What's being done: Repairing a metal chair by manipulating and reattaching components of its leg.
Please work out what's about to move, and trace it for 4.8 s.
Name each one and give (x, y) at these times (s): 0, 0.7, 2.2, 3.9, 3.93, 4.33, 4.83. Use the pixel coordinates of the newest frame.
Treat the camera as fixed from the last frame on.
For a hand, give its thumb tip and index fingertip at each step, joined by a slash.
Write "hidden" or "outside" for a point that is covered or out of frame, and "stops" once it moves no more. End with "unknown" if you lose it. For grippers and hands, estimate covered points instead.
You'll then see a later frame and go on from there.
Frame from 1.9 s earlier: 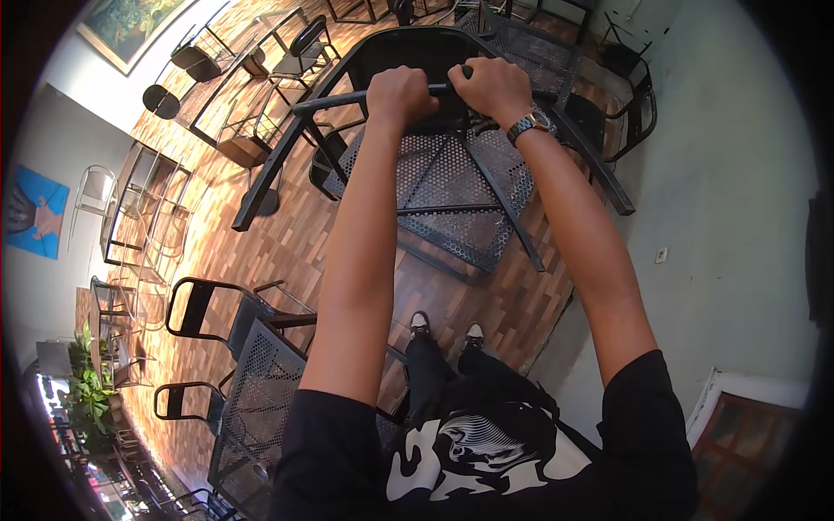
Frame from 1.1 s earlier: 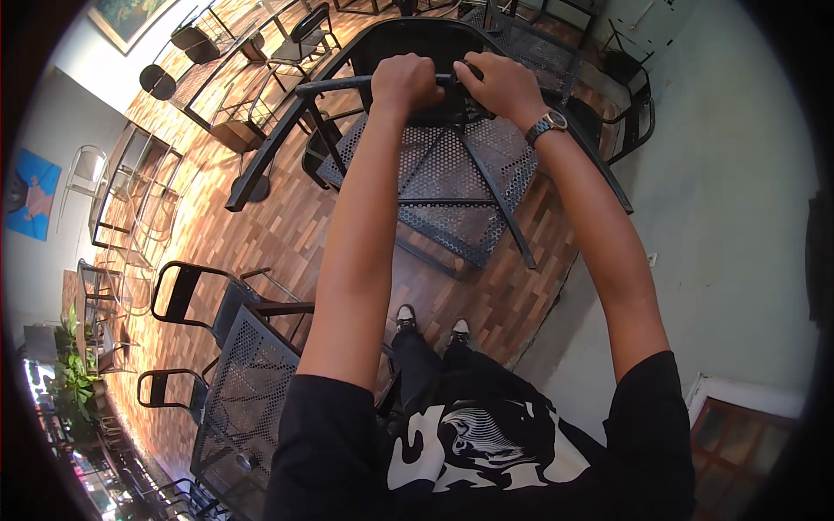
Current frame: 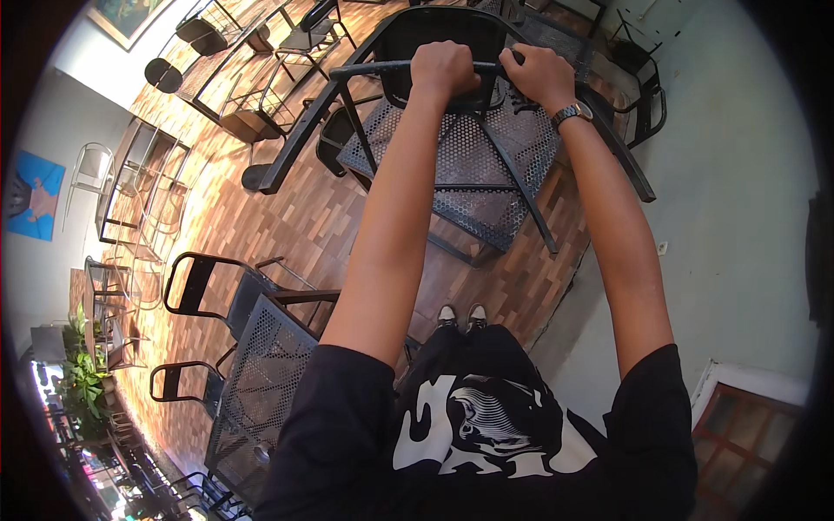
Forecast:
black metal chair: (465, 102) (465, 100) (435, 92) stops
dark cloth: (519, 98) (517, 96) (487, 90) (440, 81) (442, 81) (499, 87) (447, 80)
left hand: (470, 77)/(457, 70) (468, 76)/(452, 70) (413, 79)/(400, 74) (416, 77)/(402, 71) (415, 78)/(401, 72) stops
right hand: (504, 53)/(514, 50) (506, 53)/(516, 59) (473, 54)/(485, 56) (437, 54)/(438, 46) (436, 59)/(435, 50) (488, 60)/(491, 56) (438, 64)/(443, 56)

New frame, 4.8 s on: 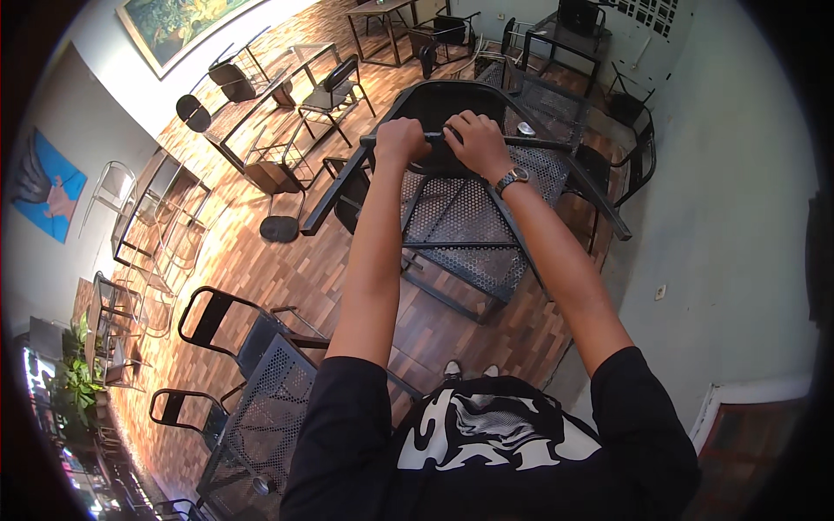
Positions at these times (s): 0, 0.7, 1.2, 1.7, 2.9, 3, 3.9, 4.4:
dark cloth: (455, 147) (469, 147) (456, 138) (451, 139) (477, 141) (470, 137) (458, 147) hidden
right hand: (447, 133)/(452, 126) (460, 130)/(467, 124) (449, 128)/(462, 124) (448, 125)/(460, 125) (468, 126)/(477, 125) (462, 125)/(473, 125) (454, 133)/(460, 125) (432, 127)/(444, 124)

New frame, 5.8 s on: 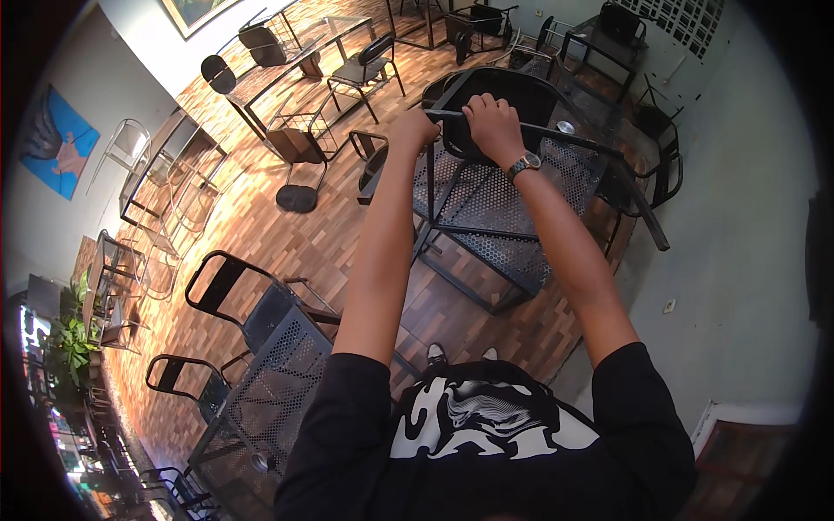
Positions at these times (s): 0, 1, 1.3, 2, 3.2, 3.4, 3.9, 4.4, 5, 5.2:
dark cloth: (472, 133) (444, 132) (440, 128) (450, 132) (467, 131) (480, 134) (451, 131) (473, 134) (448, 133) (461, 136)
right hand: (466, 111)/(475, 108) (439, 124)/(435, 114) (434, 118)/(435, 105) (441, 113)/(449, 110) (463, 127)/(463, 115) (478, 129)/(478, 117) (451, 123)/(448, 116) (479, 125)/(474, 118) (449, 124)/(445, 116) (464, 126)/(461, 118)

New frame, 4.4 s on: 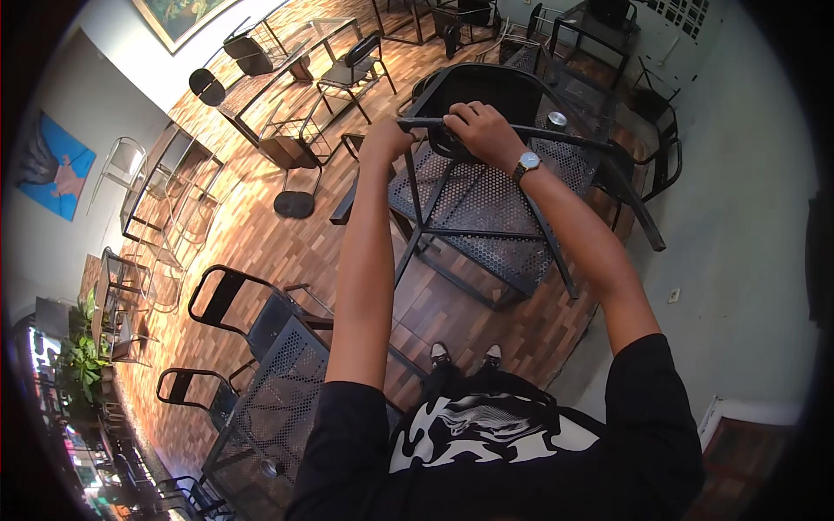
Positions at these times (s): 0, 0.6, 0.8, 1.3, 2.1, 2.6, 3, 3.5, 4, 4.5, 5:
dark cloth: (453, 138) (426, 139) (440, 141) (440, 142) (444, 142) (434, 139) (417, 136) (457, 140) (417, 135) (412, 136) (445, 143)
right hand: (459, 128)/(453, 121) (428, 129)/(422, 121) (443, 130)/(439, 122) (446, 131)/(437, 120) (447, 133)/(440, 123) (435, 128)/(429, 123) (418, 131)/(409, 124) (460, 134)/(456, 127) (425, 131)/(419, 124) (419, 130)/(410, 124) (445, 131)/(441, 126)

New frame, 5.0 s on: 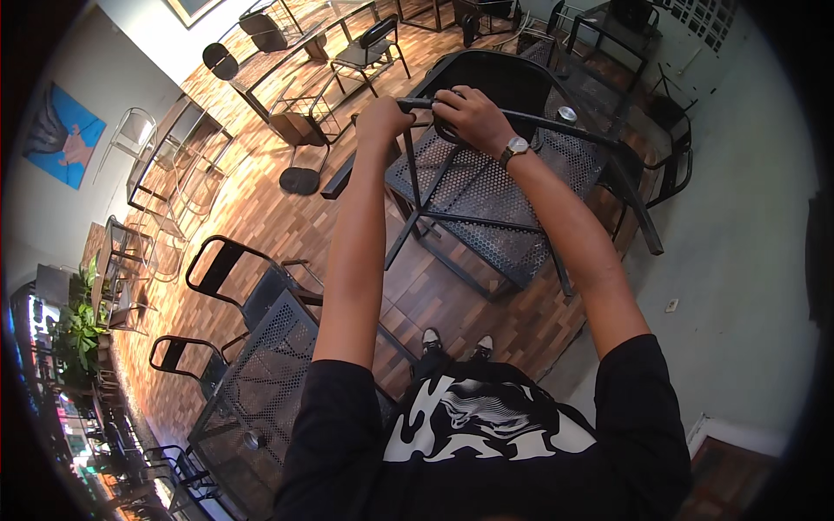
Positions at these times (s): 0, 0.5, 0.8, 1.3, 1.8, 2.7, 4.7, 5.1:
dark cloth: (444, 125) (441, 123) (418, 111) (419, 110) (429, 110) (446, 110) (459, 107) (445, 102)
left hand: (409, 119)/(395, 118) (410, 119)/(395, 122) (413, 119)/(399, 119) (413, 114)/(397, 111) (447, 102)/(432, 70) (453, 84)/(437, 93) (458, 79)/(436, 85) (448, 78)/(426, 80)
right hand: (445, 113)/(441, 109) (442, 111)/(438, 107) (424, 111)/(415, 105) (424, 116)/(412, 102) (422, 127)/(418, 79) (482, 116)/(490, 115) stops

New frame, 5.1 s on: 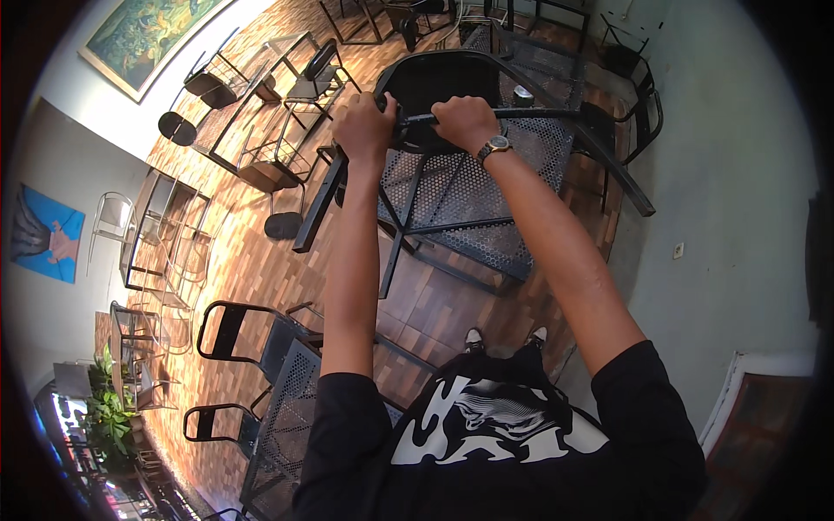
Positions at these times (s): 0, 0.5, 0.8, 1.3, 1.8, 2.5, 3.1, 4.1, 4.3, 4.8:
black metal chair: (437, 143) (434, 144) (438, 144) (437, 144) (439, 144) (455, 139) stops
dark cloth: (395, 120) (383, 126) (406, 121) (391, 127) (402, 121) (421, 137) (431, 127) (435, 127) (421, 129) (407, 141)
left hand: (391, 95)/(370, 103) (377, 99)/(358, 106) (401, 93)/(381, 100) (386, 98)/(368, 105) (396, 95)/(381, 103) (414, 98)/(403, 110) (417, 98)/(408, 111) (420, 98)/(411, 108) (405, 100)/(398, 111) (396, 104)/(385, 116)
right hand: (435, 122)/(445, 119) (434, 123)/(443, 120) (436, 124)/(443, 121) (433, 122)/(442, 121) (436, 123)/(442, 122) (475, 129)/(487, 121) (464, 127)/(471, 120) (467, 121)/(468, 122) stops

